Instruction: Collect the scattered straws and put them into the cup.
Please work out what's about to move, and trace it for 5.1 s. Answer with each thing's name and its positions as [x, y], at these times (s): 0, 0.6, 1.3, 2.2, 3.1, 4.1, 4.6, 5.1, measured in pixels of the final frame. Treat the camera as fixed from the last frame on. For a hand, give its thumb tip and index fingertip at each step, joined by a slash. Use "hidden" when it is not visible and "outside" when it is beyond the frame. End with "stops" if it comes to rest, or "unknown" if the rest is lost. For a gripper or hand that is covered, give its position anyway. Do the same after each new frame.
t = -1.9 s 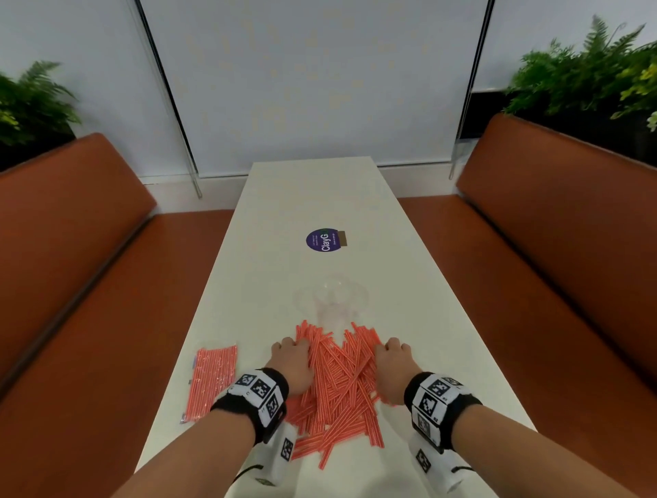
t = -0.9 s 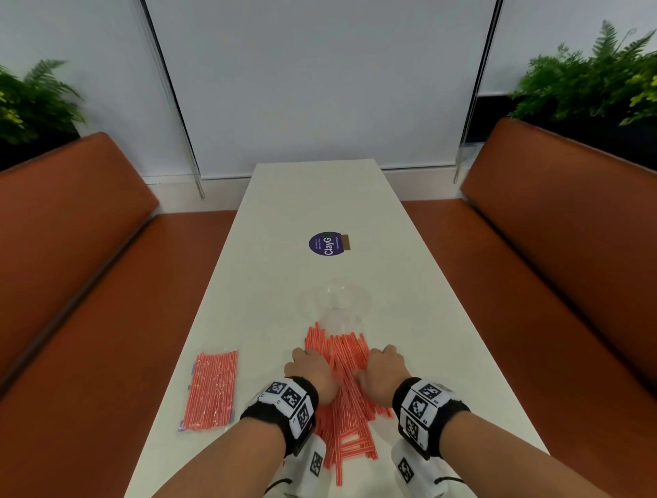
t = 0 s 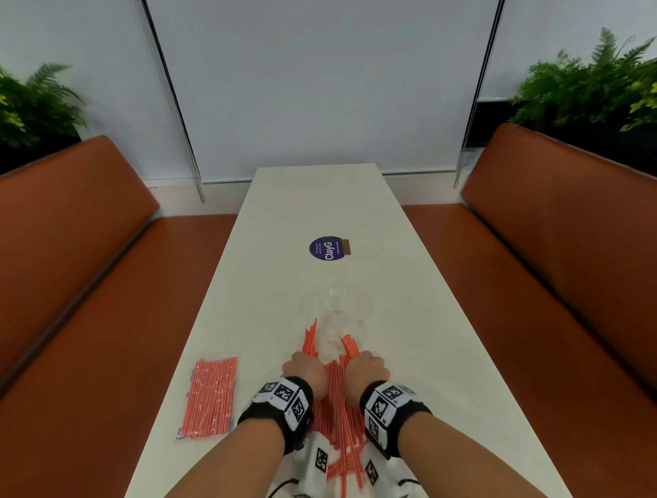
bunch of red straws: [350, 349] [379, 294] [337, 298] hidden hidden hidden hidden hidden
bunch of red straws: [310, 344] [292, 342] [280, 311] [333, 263] [342, 284] hidden hidden hidden
left hand: [310, 377]/[296, 364] [306, 363]/[309, 358] [300, 329]/[302, 319] [338, 282]/[342, 270] [348, 287]/[340, 265] [292, 326]/[287, 323] [350, 421]/[311, 384] [335, 456]/[305, 382]
right hand: [358, 370]/[362, 364] [371, 283]/[373, 291] [342, 266]/[345, 253] [330, 326]/[359, 268] [332, 320]/[339, 262] [379, 391]/[374, 368] [357, 450]/[363, 375] [357, 436]/[361, 382]

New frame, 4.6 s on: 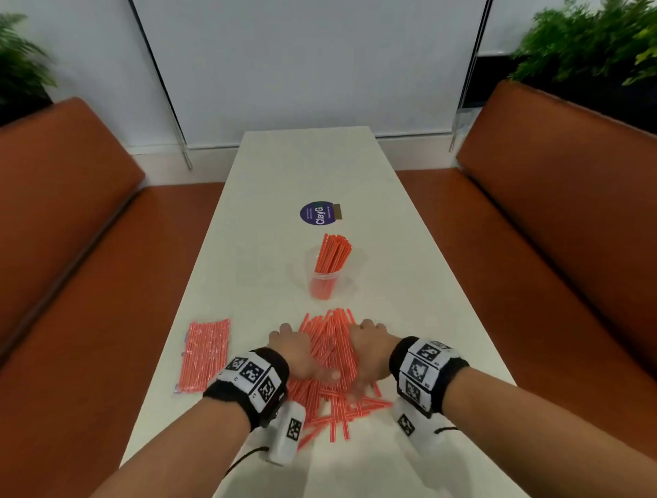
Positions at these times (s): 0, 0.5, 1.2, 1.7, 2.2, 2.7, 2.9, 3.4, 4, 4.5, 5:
pile of red straws: [330, 359] [329, 358] [332, 338] [329, 334] [325, 352] [321, 357] stops
bunch of red straws: hidden hidden hidden [344, 311] [361, 305] [373, 280] [374, 261] [352, 192] [327, 244] hidden hidden
bunch of red straws: hidden hidden hidden hidden hidden [308, 324] [300, 321] [281, 298] [284, 271] [285, 215] [323, 227]
left hand: [340, 374]/[302, 343] [326, 406]/[297, 342] [319, 360]/[306, 344] [315, 372]/[300, 345] [299, 352]/[295, 348] [295, 349]/[299, 355] [295, 342]/[298, 343] [284, 314]/[289, 317] [293, 285]/[297, 285] [294, 224]/[299, 220] [330, 237]/[334, 230]
right hand: [346, 401]/[353, 334] [346, 388]/[351, 340] [331, 345]/[346, 344] [346, 331]/[353, 329] [360, 317]/[371, 311] [368, 288]/[364, 285] [367, 259]/[366, 258] [340, 198]/[344, 201] [329, 221]/[332, 208] [338, 233]/[335, 218] [312, 288]/[339, 224]

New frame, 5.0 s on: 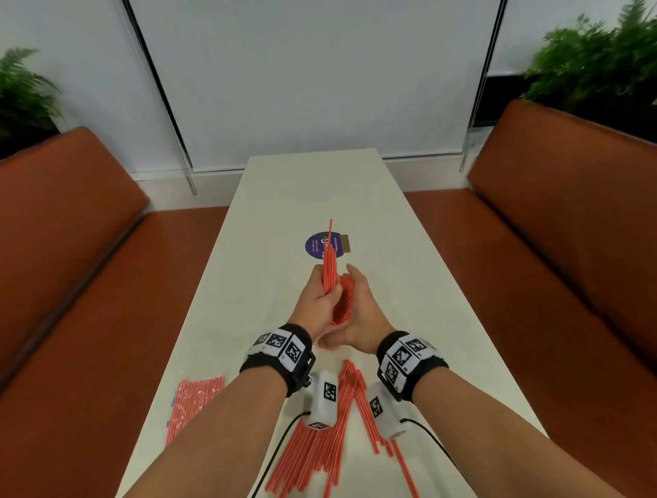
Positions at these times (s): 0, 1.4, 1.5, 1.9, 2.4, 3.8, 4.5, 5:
pile of red straws: [331, 433] [331, 433] [331, 433] [331, 433] [331, 433] [313, 393] [319, 382] [354, 243]
bunch of red straws: [330, 272] [327, 303] hidden hidden hidden hidden hidden hidden
left hand: [338, 284]/[342, 275] [348, 341]/[332, 292] [349, 337]/[328, 291] [349, 338]/[329, 297] [307, 392]/[292, 382] [281, 416]/[275, 399] [284, 365]/[276, 348] [362, 350]/[305, 296]
right hand: [317, 345]/[347, 266] [326, 287]/[326, 267] [332, 283]/[329, 258] [319, 292]/[314, 278] [371, 376]/[377, 391] [331, 409]/[335, 399] [340, 402]/[344, 382] [345, 252]/[345, 252]

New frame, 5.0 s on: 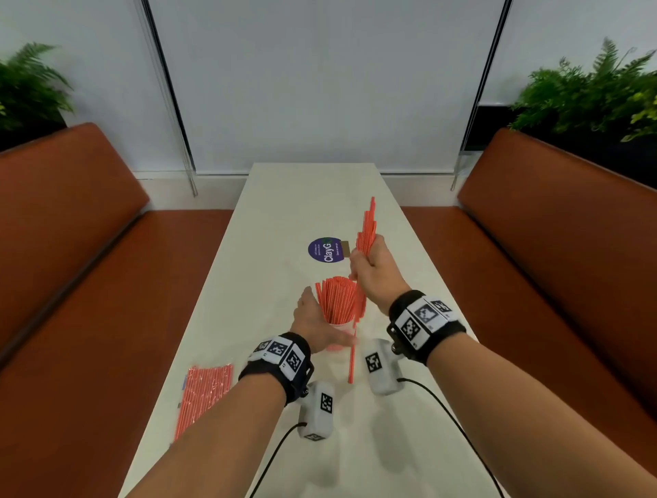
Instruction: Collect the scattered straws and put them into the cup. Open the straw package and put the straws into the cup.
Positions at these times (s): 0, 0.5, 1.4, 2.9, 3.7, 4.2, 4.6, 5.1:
pile of red straws: [365, 241] [347, 272] hidden hidden hidden hidden hidden hidden
single red straw: [352, 357] [352, 357] [352, 357] [358, 255] hidden hidden hidden hidden
clear plastic straw package: [202, 395] [202, 395] [202, 395] [202, 395] [202, 395] [202, 395] [215, 396] [233, 404]
left hand: [367, 339]/[313, 291] [367, 313]/[333, 282] [358, 328]/[338, 289] [349, 332]/[322, 300] [348, 334]/[323, 303] [306, 348]/[268, 306] [203, 392]/[186, 389] [227, 405]/[243, 388]
right hand: [356, 250]/[356, 250] [339, 267]/[346, 251] [329, 281]/[323, 264] [354, 260]/[362, 235] [311, 298]/[308, 296] [307, 297]/[307, 292] [243, 387]/[248, 397] [240, 416]/[235, 412]

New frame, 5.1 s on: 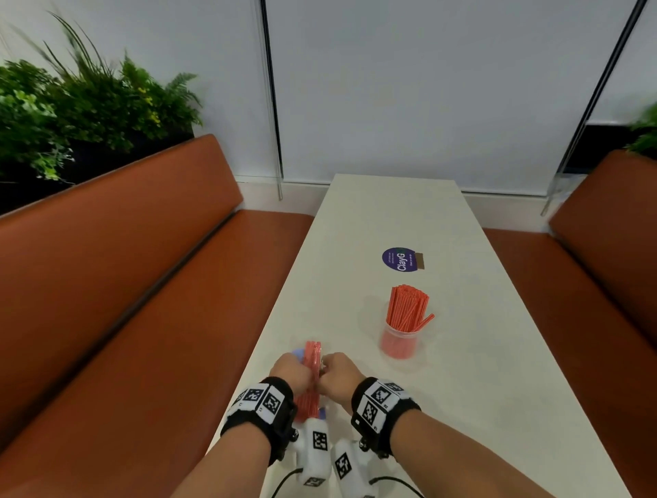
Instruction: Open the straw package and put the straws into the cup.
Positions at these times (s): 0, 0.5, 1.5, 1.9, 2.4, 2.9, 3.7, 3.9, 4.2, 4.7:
clear plastic straw package: [310, 378] [366, 333] [405, 359] [408, 379] [400, 385] [411, 399] stops
bundle of red straws: hidden hidden [408, 335] [429, 343] [463, 347] [453, 292] [408, 302] hidden hidden hidden
left hand: [306, 377]/[320, 366] [385, 333]/[373, 324] [422, 361]/[431, 360] [429, 375]/[428, 380] [409, 424]/[389, 380] [415, 359]/[378, 323] [423, 320]/[406, 303] [421, 329]/[413, 300] [420, 340]/[407, 304] [420, 343]/[406, 306]
right hand: [316, 388]/[313, 384] [356, 377]/[345, 353] [403, 401]/[395, 359] [421, 334]/[413, 329] [467, 325]/[468, 323] [455, 274]/[470, 249] [413, 287]/[411, 271] [400, 304]/[398, 278] [401, 298]/[394, 277] [396, 302]/[393, 278]

